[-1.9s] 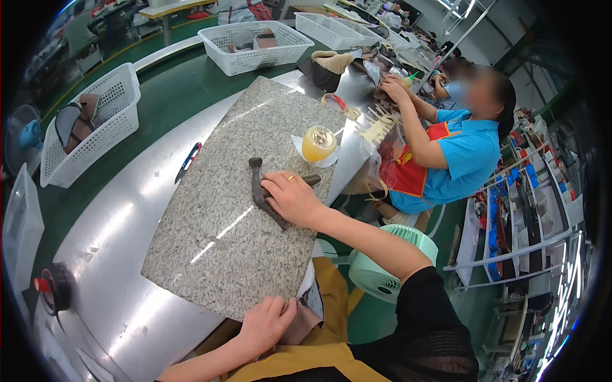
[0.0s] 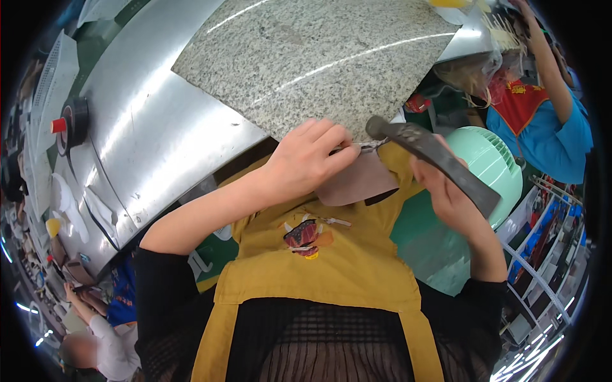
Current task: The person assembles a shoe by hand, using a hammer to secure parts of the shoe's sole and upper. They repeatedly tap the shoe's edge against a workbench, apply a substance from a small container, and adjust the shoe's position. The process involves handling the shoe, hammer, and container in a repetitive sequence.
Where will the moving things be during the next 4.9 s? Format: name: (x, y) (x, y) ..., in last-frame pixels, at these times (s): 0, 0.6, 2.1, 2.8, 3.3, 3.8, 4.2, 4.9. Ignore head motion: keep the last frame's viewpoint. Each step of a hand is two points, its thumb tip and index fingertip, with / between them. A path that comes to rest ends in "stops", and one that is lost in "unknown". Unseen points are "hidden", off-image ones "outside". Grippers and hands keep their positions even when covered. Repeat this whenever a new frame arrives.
dark metal cobbler's hammer: (428, 153) (409, 161) (401, 163) (396, 163) (391, 170) (373, 180) (369, 183) (401, 173)
brown shoe upper with black strips: (357, 179) (357, 179) (354, 179) (352, 180) (349, 180) (337, 185) (335, 186) (347, 184)
left hand: (335, 157)/(354, 148) (329, 159)/(348, 149) (315, 165)/(333, 155) (313, 170)/(323, 161) (309, 168)/(318, 161) (307, 165)/(315, 154) (310, 163)/(314, 156) (320, 160)/(327, 151)
right hand: (411, 171)/(400, 145) (403, 180)/(389, 147) (390, 183)/(374, 147) (387, 177)/(374, 156) (376, 180)/(361, 154) (367, 184)/(354, 161) (366, 179)/(353, 161) (391, 180)/(387, 171)

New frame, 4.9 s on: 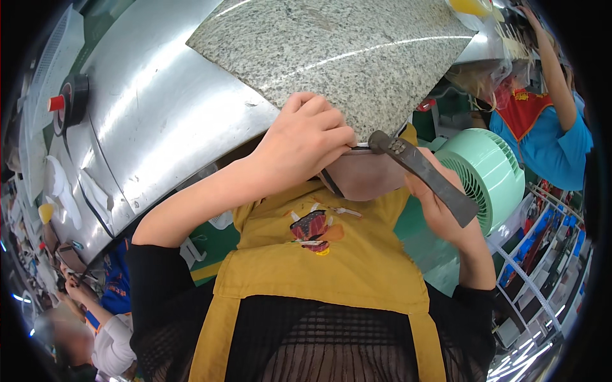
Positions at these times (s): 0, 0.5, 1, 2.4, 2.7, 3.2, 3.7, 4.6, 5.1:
dark metal cobbler's hammer: (421, 167) (412, 176) (394, 184) (389, 182) (408, 179) (394, 173) (422, 171) (437, 165) (410, 175)
brown shoe upper with black strips: (363, 175) (363, 175) (353, 178) (352, 179) (359, 176) (353, 175) (362, 177) (363, 176) (358, 178)
left hand: (337, 149)/(346, 141) (333, 151)/(345, 143) (330, 150)/(341, 143) (323, 155)/(337, 147) (323, 156)/(334, 149) (327, 150)/(334, 143) (354, 147)/(356, 142) (339, 158)/(355, 148) (334, 159)/(354, 149)
right hand: (411, 173)/(406, 165) (405, 185)/(394, 151) (391, 186)/(384, 158) (388, 188)/(376, 156) (389, 188)/(379, 154) (387, 181)/(378, 164) (414, 176)/(412, 170) (405, 193)/(400, 158) (407, 177)/(398, 162)

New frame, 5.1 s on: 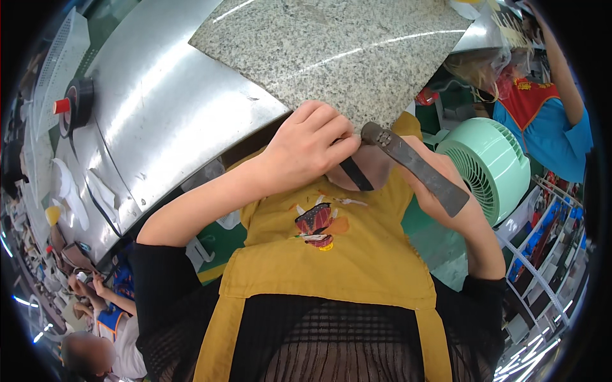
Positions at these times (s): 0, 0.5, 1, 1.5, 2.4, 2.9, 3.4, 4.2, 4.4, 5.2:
dark metal cobbler's hammer: (412, 161) (412, 162) (402, 165) (393, 171) (426, 161) (404, 171) (418, 154) (420, 152) (396, 170) (394, 170)
brown shoe upper with black strips: (361, 168) (358, 169) (358, 170) (355, 170) (358, 169) (354, 170) (360, 170) (359, 169) (351, 173) (350, 173)
left hand: (336, 151)/(356, 139) (331, 148)/(344, 140) (330, 152)/(345, 141) (330, 152)/(339, 143) (346, 144)/(356, 135) (344, 139)/(347, 133) (337, 149)/(345, 140) (331, 151)/(343, 141) (332, 143)/(337, 136) (332, 142)/(336, 136)
right hand: (409, 164)/(400, 149) (400, 178)/(390, 144) (398, 171)/(387, 147) (389, 173)/(379, 147) (412, 165)/(406, 148) (400, 179)/(393, 148) (405, 165)/(394, 144) (400, 167)/(388, 141) (389, 177)/(381, 151) (391, 176)/(376, 149)

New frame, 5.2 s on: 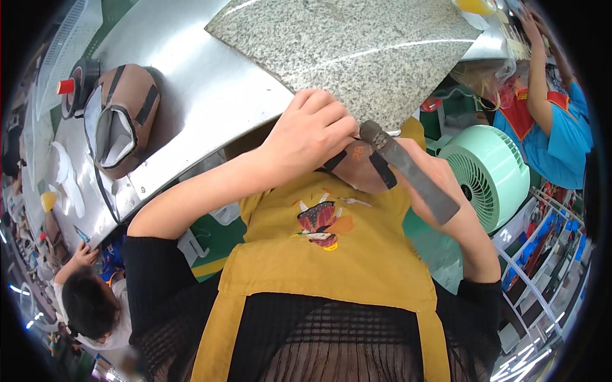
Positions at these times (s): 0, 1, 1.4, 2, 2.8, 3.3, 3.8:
dark metal cobbler's hammer: (405, 167) (428, 161) (427, 157) (409, 171) (406, 166) (435, 158) (448, 148)
brown shoe upper with black strips: (361, 168) (387, 161) (378, 157) (366, 163) (361, 168) (371, 170) (352, 160)
left hand: (344, 136)/(350, 130) (351, 146)/(373, 135) (348, 140)/(357, 133) (346, 140)/(360, 132) (343, 138)/(348, 135) (361, 137)/(364, 133) (359, 170)/(378, 160)
right hand: (402, 173)/(389, 145) (420, 168)/(412, 144) (416, 172)/(407, 141) (410, 171)/(398, 145) (402, 164)/(392, 148) (424, 165)/(414, 146) (438, 151)/(426, 152)

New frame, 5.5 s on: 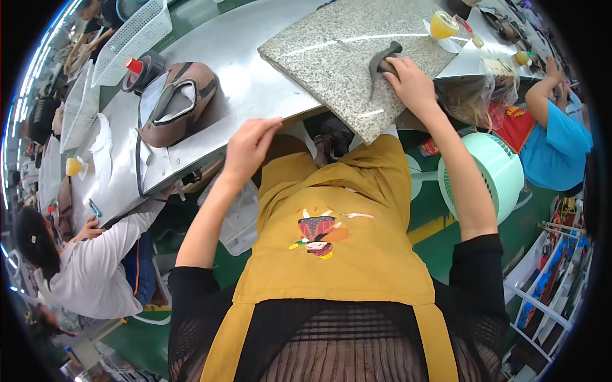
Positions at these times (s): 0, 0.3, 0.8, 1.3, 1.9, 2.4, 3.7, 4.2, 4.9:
dark metal cobbler's hammer: (381, 65) (378, 60) (377, 57) (378, 28) (366, 46) (344, 44) (357, 51) (373, 36) (368, 36)
brown shoe upper with black strips: (332, 143) (332, 143) hidden hidden hidden hidden hidden (404, 134) (417, 72)
left hand: (273, 132)/(278, 121) (268, 108)/(266, 96) (273, 104)/(271, 88) (379, 56)/(384, 41) (347, 48)/(350, 40) (340, 41)/(336, 35) (342, 46)/(342, 41) (356, 41)/(357, 32) (333, 99)/(341, 85)
right hand: (387, 73)/(390, 60) (384, 70)/(387, 54) (383, 68)/(385, 54) (377, 64)/(377, 47) (362, 165)/(360, 164) (344, 168)/(344, 168) (358, 162)/(357, 161) (394, 157)/(396, 152) (480, 137)/(476, 94)

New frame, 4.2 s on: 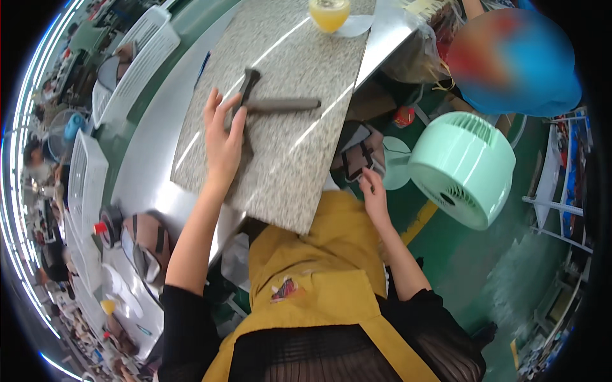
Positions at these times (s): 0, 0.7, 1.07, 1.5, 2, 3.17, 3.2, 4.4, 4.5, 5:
dark metal cobbler's hammer: (251, 105) (239, 123) (239, 123) (239, 123) (239, 123) (239, 123) (239, 123) (323, 198) (311, 219) (307, 226)
brown shoe upper with black strips: (361, 151) (298, 222) (222, 148) (213, 159) (290, 280) (328, 219) (328, 216) (330, 228) stops
left hand: (244, 114)/(240, 98) (243, 232)/(246, 202) (195, 199)/(176, 182) (231, 226)/(229, 209) (241, 294)/(251, 273) (291, 206)/(291, 200) (291, 208)/(292, 202) (293, 218)/(301, 208) (293, 219)/(300, 208) (285, 219)/(290, 207)
right hand: (362, 179)/(363, 169) (353, 327)/(346, 268) (233, 171)/(226, 126) (283, 192)/(259, 171) (295, 294)/(295, 277) (330, 194)/(336, 184) (330, 194)/(336, 184) (350, 215)/(340, 191) (349, 220)/(334, 195) (336, 225)/(324, 205)

